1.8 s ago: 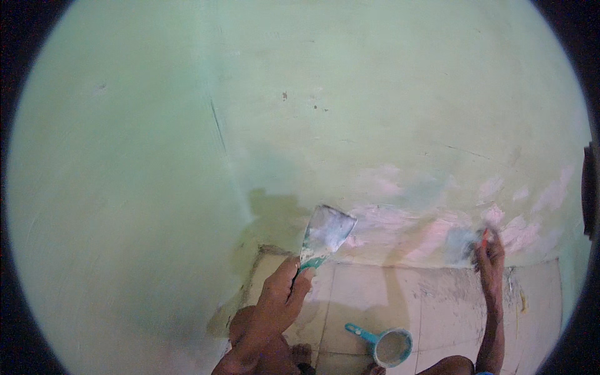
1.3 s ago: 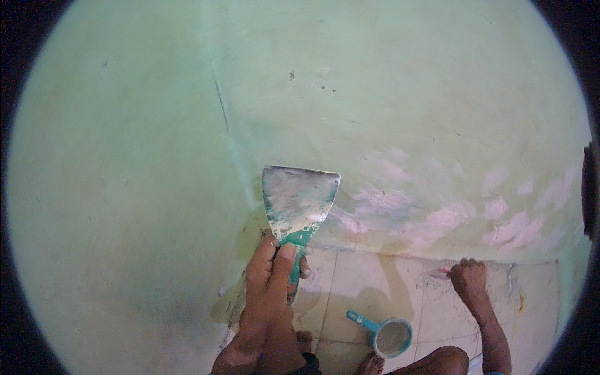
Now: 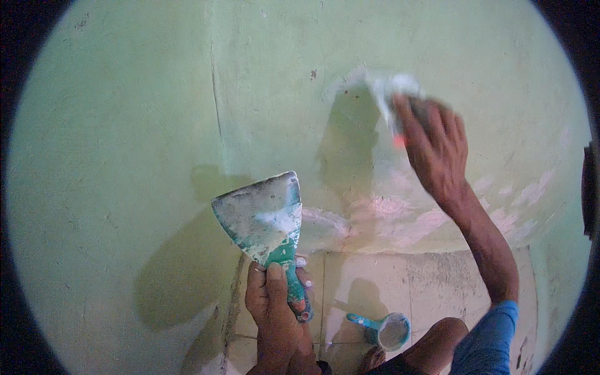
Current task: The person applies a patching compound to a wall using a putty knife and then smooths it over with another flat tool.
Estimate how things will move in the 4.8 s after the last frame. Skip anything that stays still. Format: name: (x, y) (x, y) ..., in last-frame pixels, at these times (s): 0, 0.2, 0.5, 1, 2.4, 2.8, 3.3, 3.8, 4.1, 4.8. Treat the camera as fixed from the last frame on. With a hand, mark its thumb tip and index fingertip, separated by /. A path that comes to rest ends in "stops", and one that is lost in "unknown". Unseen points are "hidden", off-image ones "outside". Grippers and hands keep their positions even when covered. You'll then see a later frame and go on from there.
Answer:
green-handled putty knife: (273, 236) (277, 237) (279, 237) (287, 239) (370, 270) (359, 287) (370, 285) (354, 309) (389, 291) (393, 300)
flat metal scraper with red grip: (398, 105) (346, 123) (369, 104) (359, 135) (451, 252) (468, 249) (516, 314) (432, 320) (419, 333) (410, 346)
blue plastic scoop of compound: (392, 332) (392, 332) (392, 332) (392, 332) (392, 332) (392, 332) (392, 332) (428, 335) (442, 336) (468, 324)
left hand: (274, 264)/(283, 255) (279, 266)/(287, 257) (279, 265)/(285, 254) (282, 268)/(292, 259) (393, 240)/(383, 238) (370, 272)/(366, 274) (368, 297)/(365, 295) (364, 320)/(359, 314) (396, 304)/(388, 295) (403, 312)/(393, 306)
right hand: (409, 135)/(399, 100) (358, 151)/(347, 123) (378, 142)/(364, 111) (366, 158)/(356, 130) (462, 257)/(461, 252) (478, 251)/(470, 248) (520, 316)/(519, 313) (446, 320)/(443, 318) (431, 339)/(426, 334) (416, 347)/(413, 342)

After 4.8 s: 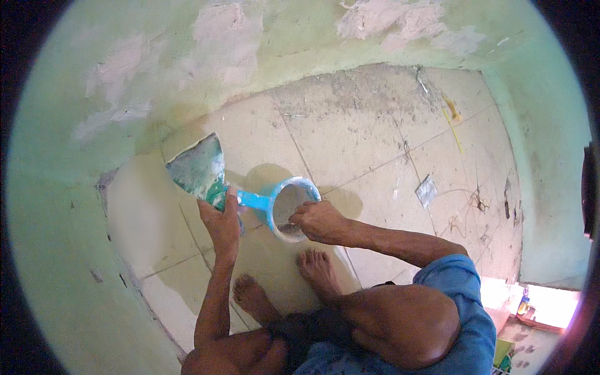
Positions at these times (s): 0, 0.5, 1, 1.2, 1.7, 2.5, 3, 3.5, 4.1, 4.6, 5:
green-handled putty knife: (208, 180) (205, 189) (208, 190) (205, 196) (206, 199) (196, 207) (247, 214) (263, 211) (268, 208) (268, 210) (274, 203)
flat metal scraper with red grip: (294, 223) (295, 193) (288, 197) (286, 196) (290, 196) (310, 171) (281, 169) (290, 162) (297, 157) (296, 148) (303, 164)
blue plastic scoop of compound: (293, 209) (293, 199) (300, 195) (296, 197) (297, 195) (277, 202) stops
left hand: (231, 190)/(218, 186) (228, 195)/(214, 191) (232, 196)/(218, 194) (232, 200)/(220, 196) (231, 203)/(218, 201) (200, 224)/(200, 221) (243, 222)/(254, 215) (256, 222)/(265, 210) (260, 218)/(272, 208) (262, 219)/(272, 215) (264, 218)/(273, 208)
right hand: (303, 222)/(297, 216) (292, 203)/(293, 198) (283, 205)/(286, 202) (279, 201)/(287, 200) (293, 196)/(295, 197) (320, 181)/(315, 166) (312, 163)/(292, 164) (322, 160)/(305, 155) (321, 157)/(305, 152) (318, 157)/(303, 146) (317, 164)/(304, 153)

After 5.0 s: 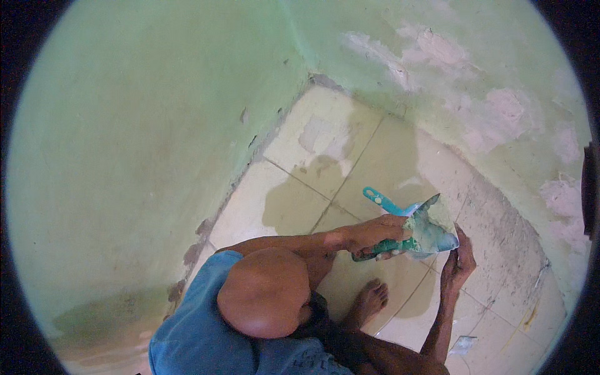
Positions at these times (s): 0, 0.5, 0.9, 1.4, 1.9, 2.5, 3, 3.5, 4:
green-handled putty knife: (419, 234) (406, 194) (399, 197) (411, 220) (411, 214) (411, 224) (399, 212) (318, 169) (211, 223)
flat metal scraper with red grip: (452, 234) (441, 229) (441, 226) (451, 212) (438, 232) (449, 216) (443, 230) (416, 226) (308, 113)
left hand: (407, 235)/(412, 236) (393, 218)/(395, 198) (374, 211)/(386, 190) (399, 221)/(398, 232) (384, 221)/(403, 200) (398, 225)/(395, 237) (394, 224)/(387, 233) (316, 186)/(323, 195) (213, 239)/(222, 237)
right hand: (457, 243)/(460, 229) (448, 245)/(449, 234) (452, 239)/(449, 224) (463, 231)/(464, 219) (448, 244)/(445, 230) (460, 236)/(460, 224) (438, 256)/(441, 231) (433, 234)/(429, 220) (314, 121)/(316, 122)

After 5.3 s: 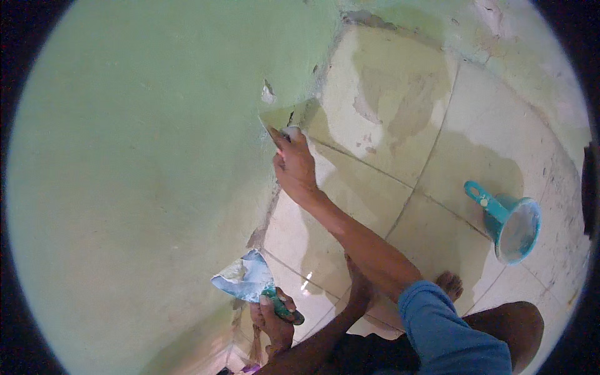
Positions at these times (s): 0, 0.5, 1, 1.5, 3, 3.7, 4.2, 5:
green-handled putty knife: (253, 283) (255, 243) (266, 225) (267, 244) (279, 259) (285, 260) (278, 259) (273, 208)
flat metal scraper with red grip: (277, 134) (328, 205) (319, 196) (283, 108) (279, 102) (282, 86) (257, 103) (354, 175)
left hand: (263, 296)/(266, 290) (267, 257)/(272, 253) (265, 252)/(255, 229) (268, 265)/(260, 246) (280, 276)/(280, 278) (287, 278)/(286, 279) (283, 274)/(283, 274) (269, 237)/(272, 226)
right hand: (279, 152)/(278, 125) (341, 198)/(331, 191) (337, 187)/(322, 183) (283, 103)/(290, 104) (283, 91)/(286, 93) (283, 78)/(284, 79) (271, 111)/(275, 105) (373, 177)/(365, 163)

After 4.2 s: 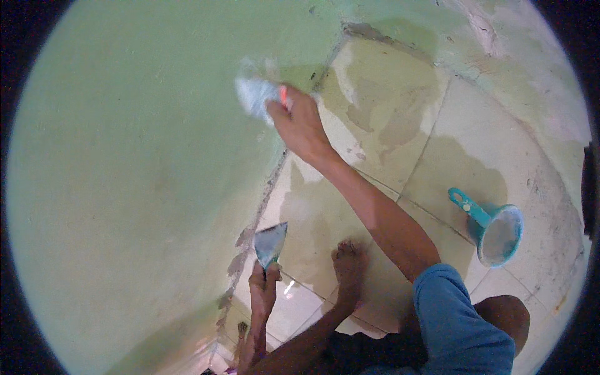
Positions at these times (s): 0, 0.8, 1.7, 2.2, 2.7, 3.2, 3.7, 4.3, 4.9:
green-handled putty knife: (269, 249) (270, 198) (253, 246) (244, 244) (239, 236) (407, 162) (435, 173) (432, 168) (468, 201)
flat metal scraper with red grip: (261, 98) (347, 170) (294, 126) (299, 141) (289, 177) (537, 238) (493, 210) (474, 240) (539, 245)
blue plastic scoop of compound: (498, 235) (498, 235) (498, 235) (498, 235) (498, 235) (498, 235) (496, 231) (482, 242) (496, 249)
left hand: (274, 264)/(274, 264) (265, 225)/(268, 215) (250, 265)/(249, 259) (242, 262)/(247, 263) (234, 250)/(239, 245) (416, 192)/(406, 176) (449, 195)/(440, 177) (447, 194)/(436, 176) (462, 206)/(456, 205)
right hand: (273, 107)/(277, 102) (364, 172)/(358, 160) (285, 132)/(291, 129) (286, 152)/(295, 143) (288, 179)/(290, 176) (548, 250)/(546, 233) (488, 222)/(490, 217) (477, 249)/(473, 243) (547, 260)/(550, 247)

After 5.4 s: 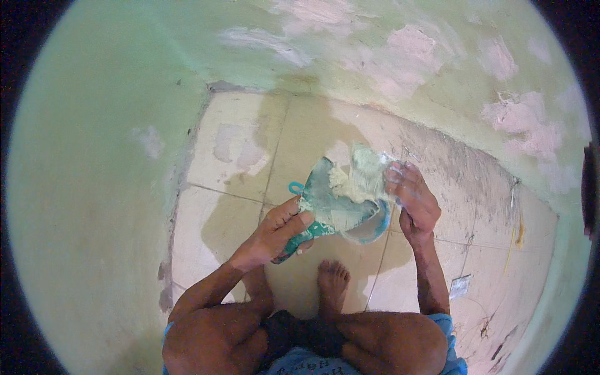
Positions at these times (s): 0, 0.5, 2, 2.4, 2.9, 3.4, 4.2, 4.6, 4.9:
green-handled putty knife: (323, 208) (314, 193) (94, 232) (99, 221) (81, 200) (66, 220) stops
flat metal scraper with red grip: (373, 174) (355, 191) (209, 94) (197, 106) (193, 171) (175, 173) (179, 187) (180, 171) (178, 188)
left hand: (310, 213)/(322, 210) (300, 215)/(304, 190) (86, 248)/(90, 247) (100, 236)/(105, 240) (83, 211)/(92, 221) (70, 233)/(79, 239) (70, 238)/(80, 244) (71, 241)/(81, 245) (73, 235)/(83, 241)
right hand: (392, 194)/(389, 184) (380, 196)/(375, 188) (211, 99)/(212, 99) (200, 104)/(201, 106) (194, 172)/(196, 177) (167, 182)/(171, 174) (187, 197)/(182, 188) (186, 179)/(185, 170) (180, 199)/(178, 190)

